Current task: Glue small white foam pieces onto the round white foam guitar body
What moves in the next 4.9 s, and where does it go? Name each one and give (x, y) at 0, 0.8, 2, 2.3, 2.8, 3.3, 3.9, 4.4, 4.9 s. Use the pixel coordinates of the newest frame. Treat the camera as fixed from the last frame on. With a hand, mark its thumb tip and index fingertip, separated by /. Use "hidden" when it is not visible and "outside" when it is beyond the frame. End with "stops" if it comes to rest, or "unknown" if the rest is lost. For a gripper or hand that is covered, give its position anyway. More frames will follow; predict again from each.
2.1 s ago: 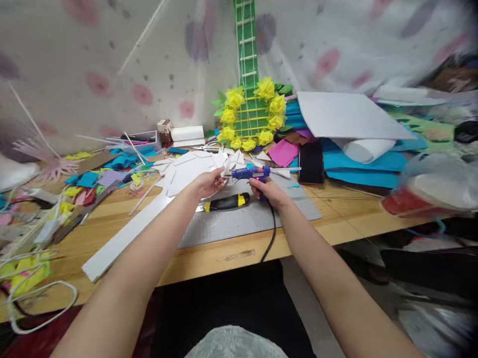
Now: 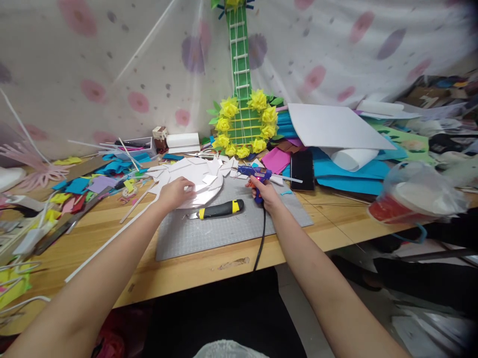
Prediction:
blue hot glue gun: (256, 173) (257, 173) (269, 169) (273, 169) (248, 181) (247, 182) (249, 178) (246, 183) (246, 184)
small white foam piece: hidden hidden (239, 165) (236, 164) (217, 181) (220, 183) (220, 186) (216, 182) (218, 182)
left hand: (194, 192)/(194, 188) (200, 192)/(200, 188) (242, 175)/(243, 176) (238, 167)/(239, 163) (216, 171)/(221, 176) (220, 172)/(224, 178) (221, 176)/(224, 183) (217, 171)/(220, 178) (219, 172)/(220, 180)
right hand: (250, 176)/(250, 182) (252, 176)/(250, 182) (267, 167)/(262, 176) (271, 165)/(265, 173) (246, 185)/(244, 190) (243, 186)/(244, 191) (246, 182)/(247, 189) (243, 187)/(245, 192) (242, 188)/(245, 194)

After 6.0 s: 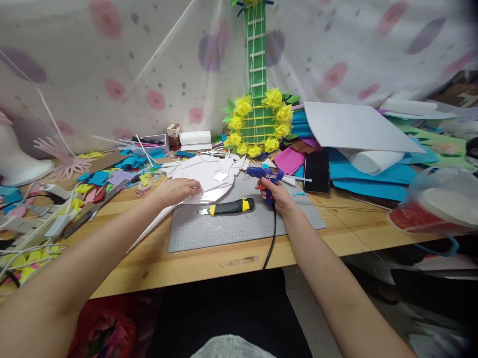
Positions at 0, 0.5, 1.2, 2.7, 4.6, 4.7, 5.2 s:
blue hot glue gun: (265, 174) (265, 175) (266, 174) (276, 172) (269, 173) (260, 170) (217, 175)
small white foam piece: (196, 191) (195, 193) (189, 198) (189, 198) (189, 198) (189, 198) hidden
small white foam piece: hidden hidden hidden (168, 172) (157, 176) (166, 177) (186, 182)
left hand: (193, 193)/(201, 195) (188, 193)/(204, 192) (187, 197)/(198, 191) (170, 174)/(169, 183) (155, 174)/(154, 177) (163, 175)/(165, 175) (181, 179)/(186, 179)
right hand: (262, 178)/(259, 183) (261, 179)/(258, 183) (262, 178)/(260, 182) (272, 170)/(269, 177) (264, 176)/(261, 178) (255, 175)/(253, 178) (212, 181)/(219, 188)

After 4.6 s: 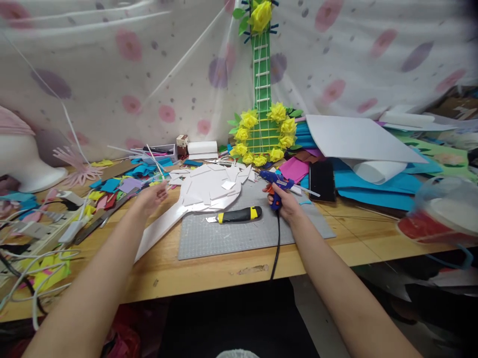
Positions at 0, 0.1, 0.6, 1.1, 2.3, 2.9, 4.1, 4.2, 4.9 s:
blue hot glue gun: (276, 181) (268, 178) (227, 182) (228, 180) (228, 181) (231, 183) (280, 182) stops
small white foam piece: (167, 183) (177, 185) (196, 189) (198, 191) (204, 193) (202, 189) (194, 185) (196, 186) (197, 190)
left hand: (165, 182)/(165, 184) (173, 183)/(176, 182) (191, 186)/(196, 187) (195, 188)/(202, 187) (201, 188)/(207, 190) (200, 185)/(205, 186) (189, 190)/(197, 183) (189, 191)/(198, 185) (193, 188)/(198, 190)
right hand: (272, 184)/(268, 186) (263, 183)/(261, 186) (222, 188)/(229, 196) (223, 185)/(229, 191) (223, 187)/(232, 192) (228, 190)/(237, 195) (277, 182)/(274, 188) stops

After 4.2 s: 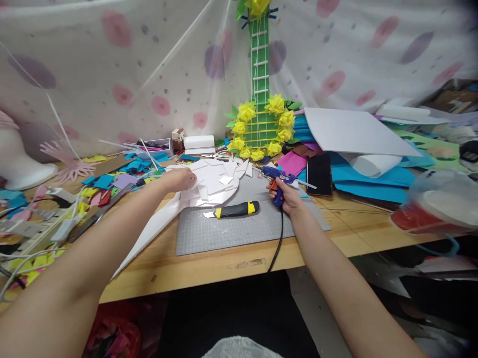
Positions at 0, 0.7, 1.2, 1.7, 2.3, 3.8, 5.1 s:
left hand: (186, 187)/(195, 181) (190, 184)/(195, 186) (186, 184)/(195, 185) (179, 187)/(190, 187) (173, 182)/(181, 178) unknown

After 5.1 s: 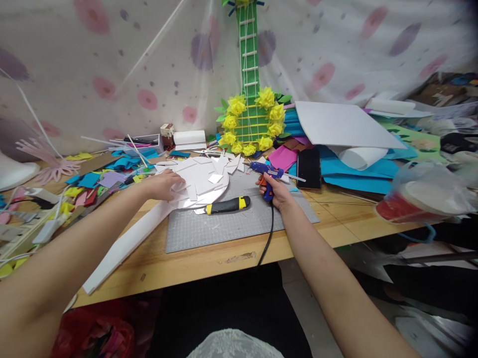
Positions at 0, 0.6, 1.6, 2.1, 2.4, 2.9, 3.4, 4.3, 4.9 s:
blue hot glue gun: (267, 171) (275, 169) (292, 164) (285, 166) (284, 167) (284, 166) (283, 167) (235, 161) (202, 175)
white foam guitar body with neck: (199, 183) (199, 183) (199, 183) (197, 182) (200, 190) (206, 207) (210, 203) stops
black and yellow utility knife: (226, 206) (230, 205) (258, 189) stops
small white foam piece: hidden hidden hidden hidden hidden hidden (190, 176) (186, 183) (183, 188)
left hand: (173, 196)/(185, 185) (229, 213)/(227, 202) (244, 180)/(249, 169) (170, 179)/(166, 174) unknown
right hand: (264, 173)/(261, 178) (271, 168)/(269, 173) (289, 162)/(286, 169) (278, 166)/(276, 171) (277, 167)/(276, 173) (276, 168)/(275, 173) (276, 168)/(275, 172) (230, 166)/(234, 174) (198, 181)/(206, 186)

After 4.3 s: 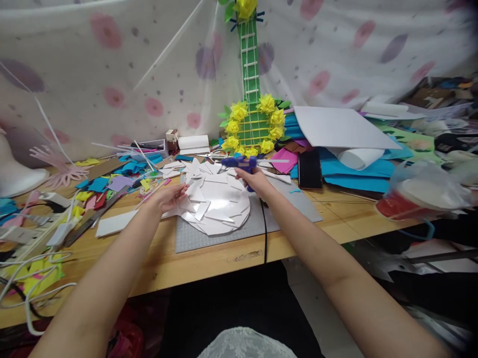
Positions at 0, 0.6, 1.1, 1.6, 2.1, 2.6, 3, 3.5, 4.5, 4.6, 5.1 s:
blue hot glue gun: (240, 163) (209, 177) (215, 170) (223, 161) (225, 162) (216, 171) (230, 160) (264, 163) (276, 170) stops
right hand: (236, 168)/(240, 175) (205, 182)/(213, 187) (209, 175)/(215, 179) (218, 165)/(222, 170) (219, 167)/(225, 174) (212, 177)/(216, 177) (224, 164)/(228, 169) (257, 162)/(260, 170) (272, 169)/(270, 178) stops

